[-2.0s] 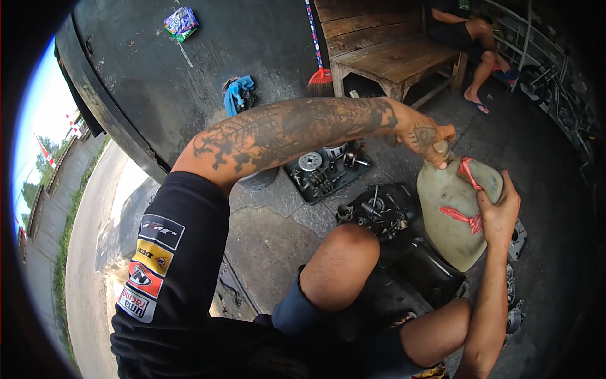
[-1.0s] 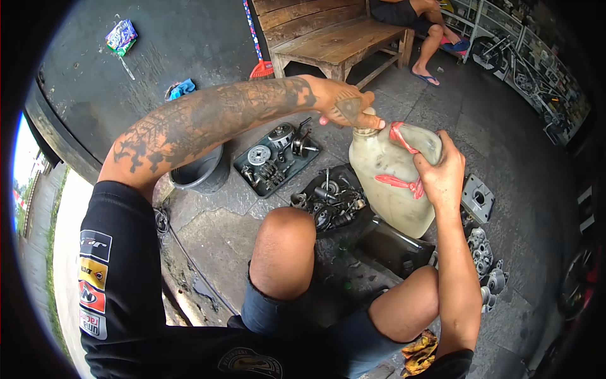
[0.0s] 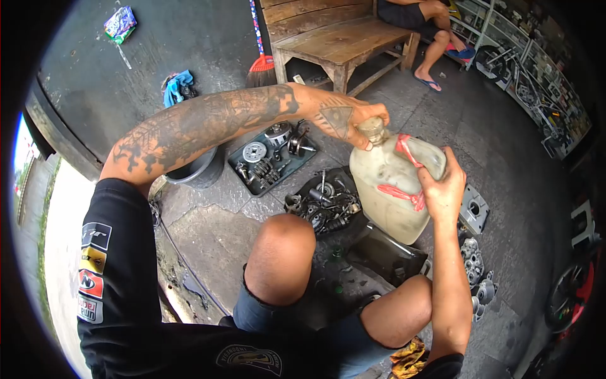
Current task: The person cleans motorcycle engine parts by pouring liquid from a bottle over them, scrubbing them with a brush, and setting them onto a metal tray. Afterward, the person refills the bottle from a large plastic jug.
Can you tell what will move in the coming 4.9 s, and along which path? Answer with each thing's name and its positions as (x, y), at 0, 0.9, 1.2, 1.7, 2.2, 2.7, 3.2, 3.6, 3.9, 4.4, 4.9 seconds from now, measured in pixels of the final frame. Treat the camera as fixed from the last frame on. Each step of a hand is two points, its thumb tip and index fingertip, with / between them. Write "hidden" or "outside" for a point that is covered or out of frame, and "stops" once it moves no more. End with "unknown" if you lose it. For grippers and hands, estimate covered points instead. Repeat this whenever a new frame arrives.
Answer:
large translucent plastic jug with red strap: (396, 183) (383, 181) (379, 181) (400, 184) (400, 176) (416, 174) (444, 172) (446, 238) (434, 270) (421, 260) (420, 258)
off-white jug screw cap: (371, 126) (351, 128) (312, 167) (277, 202) (260, 221) stops
green plastic bottle: (335, 256) (335, 256) (335, 256) (335, 256) (335, 256) (335, 256) (335, 256) (335, 256) (347, 247) (352, 233) (344, 236)
left hand: (380, 136)/(373, 121) (359, 152)/(371, 119) (360, 119)/(320, 131) (261, 215)/(256, 201) (331, 204)/(337, 146) (352, 197)/(354, 121) (369, 193)/(382, 149) (322, 250)/(336, 217) (350, 259)/(357, 243) (365, 249)/(373, 233) (363, 254)/(371, 239)
right hand: (423, 168)/(433, 154) (408, 168)/(419, 155) (406, 168)/(417, 154) (435, 169)/(441, 156) (436, 165)/(442, 152) (480, 185)/(499, 146) (444, 249)/(525, 184) (449, 283)/(510, 223) (437, 311)/(485, 254) (434, 305)/(462, 237) (438, 304)/(452, 235)

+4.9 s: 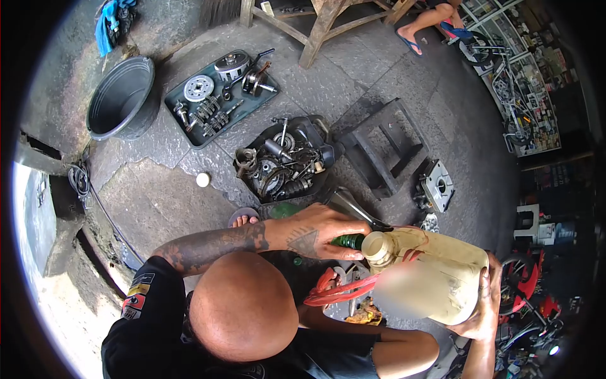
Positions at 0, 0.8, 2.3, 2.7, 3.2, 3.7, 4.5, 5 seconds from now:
large translucent plastic jug with red strap: (429, 273) (434, 274) (436, 272) (437, 273) (442, 271) (451, 273) (455, 279) (453, 280)
green plastic bottle: (333, 233) (325, 234) (323, 235) (323, 235) (329, 233) (350, 232) (374, 238) (375, 240)
left hand: (358, 258)/(367, 238) (356, 262)/(366, 243) (357, 264)/(362, 241) (355, 263)/(362, 241) (364, 260)/(369, 237) (380, 259)/(386, 239) (395, 261)/(401, 244) (394, 263)/(400, 246)
right hand: (436, 316)/(482, 271) (446, 315)/(483, 271) (449, 316)/(483, 270) (450, 317)/(484, 269) (452, 319)/(490, 269) (459, 319)/(495, 268) (466, 321)/(494, 273) (462, 323)/(490, 272)

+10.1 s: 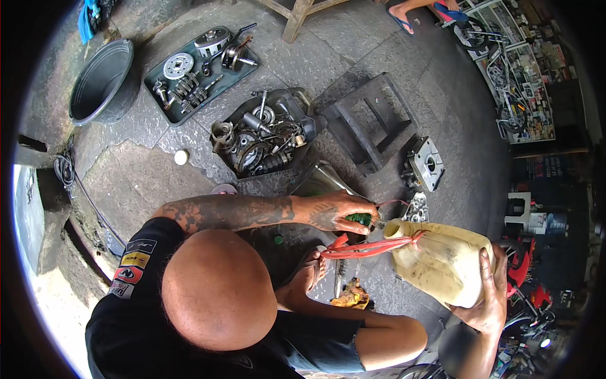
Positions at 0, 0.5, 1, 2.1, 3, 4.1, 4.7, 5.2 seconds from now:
large translucent plastic jug with red strap: (440, 262) (440, 262) (440, 262) (438, 262) (438, 251) (445, 242) (434, 238) (422, 214)
green plastic bottle: (348, 215) (348, 214) (348, 214) (348, 215) (315, 218) (272, 232) (280, 225) (279, 223)
left hand: (366, 235)/(372, 222) (366, 234)/(371, 222) (366, 235)/(371, 221) (364, 234)/(369, 223) (339, 237)/(350, 233) (282, 255)/(292, 245) (276, 237)/(288, 218) (183, 172)/(178, 153)
right hand: (454, 305)/(482, 249) (454, 306)/(481, 249) (455, 307)/(481, 250) (452, 305)/(480, 249) (436, 281)/(482, 253) (448, 271)/(487, 252) (444, 270)/(477, 257) (437, 253)/(478, 216)

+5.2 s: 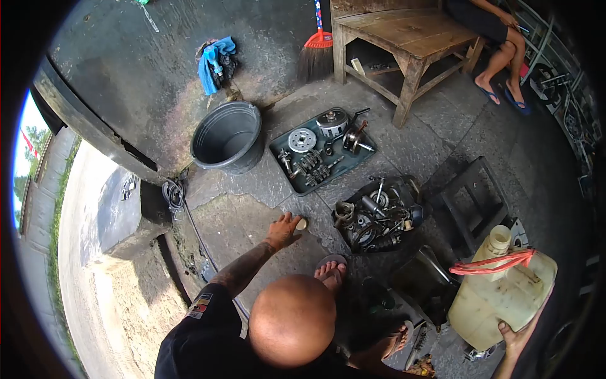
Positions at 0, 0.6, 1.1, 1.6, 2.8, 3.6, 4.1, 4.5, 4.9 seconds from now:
large translucent plastic jug with red strap: (500, 294) (402, 226) (392, 227) (403, 237) (441, 262) (436, 252) (434, 251) (398, 248) (349, 218)
off-white jug screw cap: (301, 224) (329, 184) (329, 181) hidden hidden hidden (347, 190) (326, 181) (263, 166)
left hand: (300, 235)/(299, 219) (338, 197)/(318, 180) (336, 188)/(314, 190) (345, 182)/(305, 204) (344, 192)/(326, 193) (376, 169)/(323, 205) (343, 213)/(370, 185) (331, 203)/(327, 178) (264, 179)/(262, 151)
right hand: (504, 328)/(545, 293) (419, 267)/(452, 199) (406, 267)/(433, 199) (407, 275)/(430, 211) (419, 286)/(459, 228) (423, 286)/(462, 228) (423, 283)/(462, 224) (410, 276)/(460, 205) (369, 247)/(404, 168)

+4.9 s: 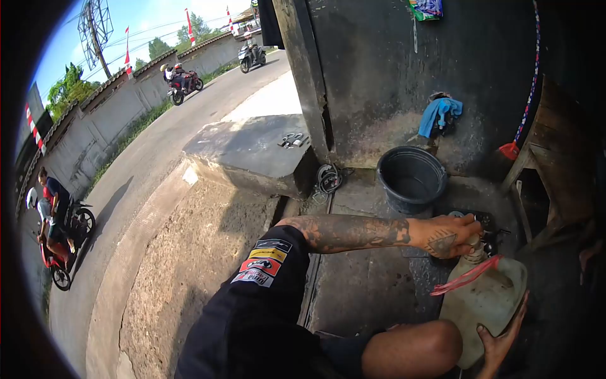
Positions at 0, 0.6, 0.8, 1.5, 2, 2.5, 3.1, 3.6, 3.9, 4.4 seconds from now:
large translucent plastic jug with red strap: (483, 305) (485, 288) (492, 288) (491, 297) (497, 299) (494, 294) (499, 304) (502, 302) (503, 308) (503, 309)
left hand: (473, 252)/(479, 232) (482, 234)/(458, 226) (482, 228)/(464, 219) (455, 231)/(442, 230) (468, 246)/(470, 238) (469, 245)/(485, 228) (485, 225)/(448, 230) (491, 234)/(476, 233) (488, 236)/(458, 230) (493, 232)/(471, 231)
right hand: (482, 328)/(525, 295) (478, 319)/(525, 272) (484, 313)/(529, 267) (480, 317)/(523, 273) (483, 319)/(524, 277) (483, 319)/(532, 278) (483, 324)/(532, 282) (486, 324)/(538, 284) (485, 326)/(534, 285) (487, 330)/(536, 289)

